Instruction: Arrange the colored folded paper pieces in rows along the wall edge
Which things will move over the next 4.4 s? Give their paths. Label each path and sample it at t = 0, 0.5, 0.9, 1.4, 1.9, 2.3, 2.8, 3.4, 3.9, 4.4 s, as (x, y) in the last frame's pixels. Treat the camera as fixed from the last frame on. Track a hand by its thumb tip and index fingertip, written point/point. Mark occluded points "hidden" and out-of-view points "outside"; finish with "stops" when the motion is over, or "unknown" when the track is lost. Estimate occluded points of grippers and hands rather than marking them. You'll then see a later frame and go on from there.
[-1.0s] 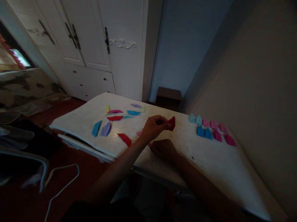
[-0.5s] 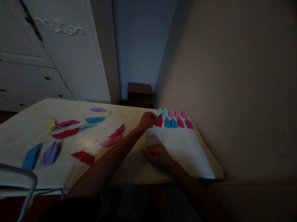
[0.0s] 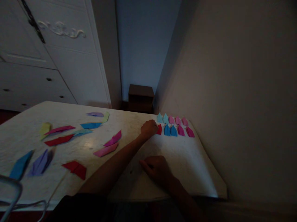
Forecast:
left hand: (156, 128)/(156, 127) (156, 126)/(154, 125) (157, 125)/(154, 125) (158, 128)/(156, 127) (131, 151)/(131, 150) (125, 176)/(124, 174) (125, 177)/(125, 172) (123, 174)/(123, 171) (120, 171)/(123, 171) (118, 171)/(120, 169)
right hand: (140, 161)/(147, 172) (141, 160)/(147, 171) (141, 158)/(148, 169) (143, 156)/(149, 168) (142, 157)/(147, 168) (141, 159)/(148, 169) (138, 161)/(145, 167) (137, 159)/(145, 168) (74, 147)/(84, 147) (57, 147)/(56, 141)

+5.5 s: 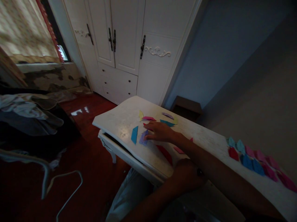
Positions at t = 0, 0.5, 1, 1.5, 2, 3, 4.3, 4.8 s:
lavender folded paper piece: (144, 138) (145, 139) (147, 140) (148, 136) (188, 140) (224, 140) (222, 141) (225, 141)
left hand: (206, 174)/(201, 174) (206, 176)/(203, 174) (207, 178)/(201, 175) (206, 177)/(202, 175) (207, 173)/(206, 177) (208, 166)/(203, 171) stops

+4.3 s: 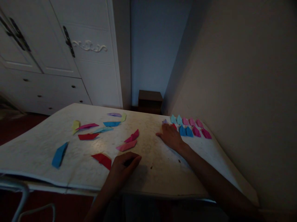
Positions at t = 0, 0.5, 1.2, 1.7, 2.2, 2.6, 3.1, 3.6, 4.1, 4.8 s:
long red paper boat: (103, 160) (103, 160) (103, 160) (103, 160) (103, 160) (103, 160) (100, 162) (108, 157) (103, 157) (102, 159)
left hand: (140, 157)/(141, 162) (140, 157)/(141, 162) (140, 157)/(141, 162) (140, 157)/(141, 162) (140, 157)/(140, 163) (134, 163)/(128, 174) (94, 177)/(91, 190) (109, 166)/(100, 160) (89, 167)/(97, 149) (92, 169)/(95, 163)
right hand: (157, 133)/(161, 127) (157, 133)/(163, 127) (159, 137)/(163, 130) (159, 137)/(161, 130) (147, 147)/(155, 153) (144, 160)/(157, 165) (138, 172)/(152, 179) stops

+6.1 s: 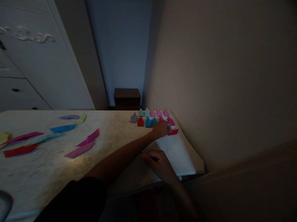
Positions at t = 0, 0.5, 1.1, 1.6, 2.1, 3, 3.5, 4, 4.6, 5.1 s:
light pink paper boat: (80, 150) (80, 150) (80, 150) (80, 150) (76, 154) (87, 168) (123, 156) (155, 135) (154, 132) (154, 132)
left hand: (169, 131)/(170, 132) (172, 131)/(171, 130) (141, 158)/(136, 159) (61, 186)/(54, 196) (58, 189)/(50, 199) (60, 189)/(53, 198) (61, 189)/(55, 198) (75, 181)/(69, 188) (77, 179)/(70, 186) unknown
right hand: (141, 156)/(150, 166) (142, 156)/(149, 167) (142, 157)/(148, 169) (109, 155)/(117, 159) (74, 158)/(73, 154) (88, 169)/(82, 168) (120, 162)/(118, 158) (150, 142)/(151, 135) (148, 139)/(153, 131) (149, 139)/(153, 133)

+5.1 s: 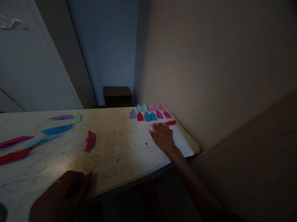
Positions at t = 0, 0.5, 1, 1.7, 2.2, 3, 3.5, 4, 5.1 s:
magenta paper boat: (90, 141) (90, 141) (90, 141) (90, 141) (93, 140) (121, 131) (144, 127) stops
right hand: (151, 131)/(153, 126) (151, 131)/(155, 123) (161, 128)/(166, 124) (160, 131)/(160, 129) (139, 147)/(145, 153) (135, 148)/(141, 154) (134, 147)/(140, 154) (135, 147)/(140, 154) (131, 149)/(140, 156)

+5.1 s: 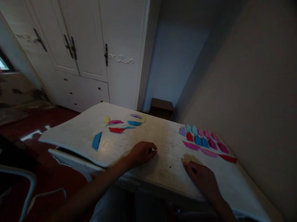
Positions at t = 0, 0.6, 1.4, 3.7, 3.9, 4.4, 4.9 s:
blue paper boat: (135, 123) (134, 123) (142, 125) (233, 163) (233, 163) (233, 163) hidden
left hand: (156, 152)/(157, 150) (132, 140)/(133, 143) (131, 140)/(132, 142) (140, 143)/(138, 142) (140, 143)/(138, 143) (117, 139)/(119, 137) (90, 147)/(104, 141)
right hand: (184, 161)/(189, 173) (137, 125)/(136, 121) (142, 127)/(140, 124) (220, 165)/(222, 158) (197, 160)/(198, 168) (164, 160)/(171, 172) (163, 163)/(169, 173)

